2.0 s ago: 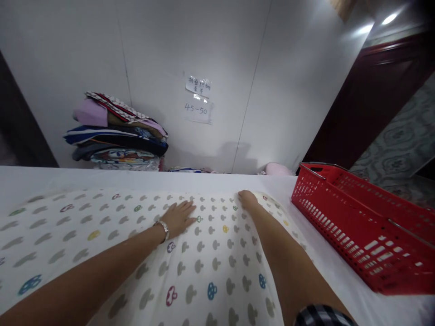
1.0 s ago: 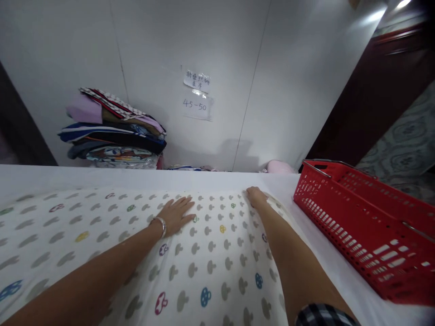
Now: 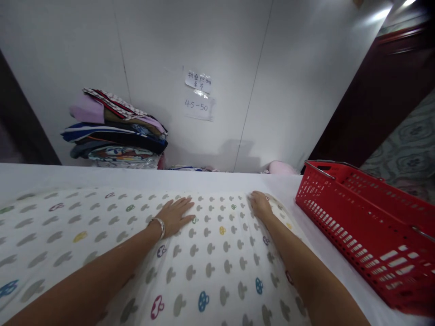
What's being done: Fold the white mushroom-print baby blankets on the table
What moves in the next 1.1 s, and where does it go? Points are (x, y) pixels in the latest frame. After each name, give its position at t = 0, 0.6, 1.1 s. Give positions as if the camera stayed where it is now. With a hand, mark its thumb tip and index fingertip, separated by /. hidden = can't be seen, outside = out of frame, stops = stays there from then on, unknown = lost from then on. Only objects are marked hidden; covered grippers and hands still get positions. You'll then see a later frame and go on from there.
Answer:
white mushroom-print baby blanket: (158, 269) (155, 279) (138, 320)
left hand: (193, 216)/(194, 204) (194, 217)/(194, 204) (169, 259)/(173, 232)
right hand: (253, 198)/(251, 193) (256, 200)/(258, 195) (253, 241)/(250, 225)

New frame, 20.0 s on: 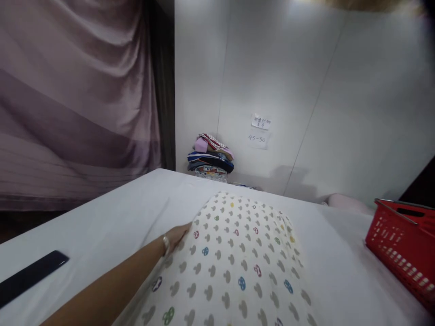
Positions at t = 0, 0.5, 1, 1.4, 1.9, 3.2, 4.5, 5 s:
white mushroom-print baby blanket: (235, 263) (237, 259) (239, 256) (242, 249) (238, 242) (236, 248) stops

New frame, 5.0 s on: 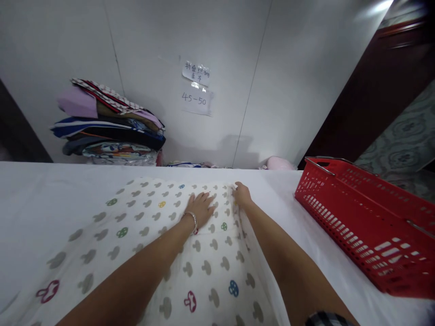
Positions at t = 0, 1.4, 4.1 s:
left hand: (213, 206)/(214, 198) (230, 204)/(232, 197) (246, 213)/(243, 216)
right hand: (236, 192)/(235, 183) (237, 195)/(240, 190) (270, 300)/(275, 317)

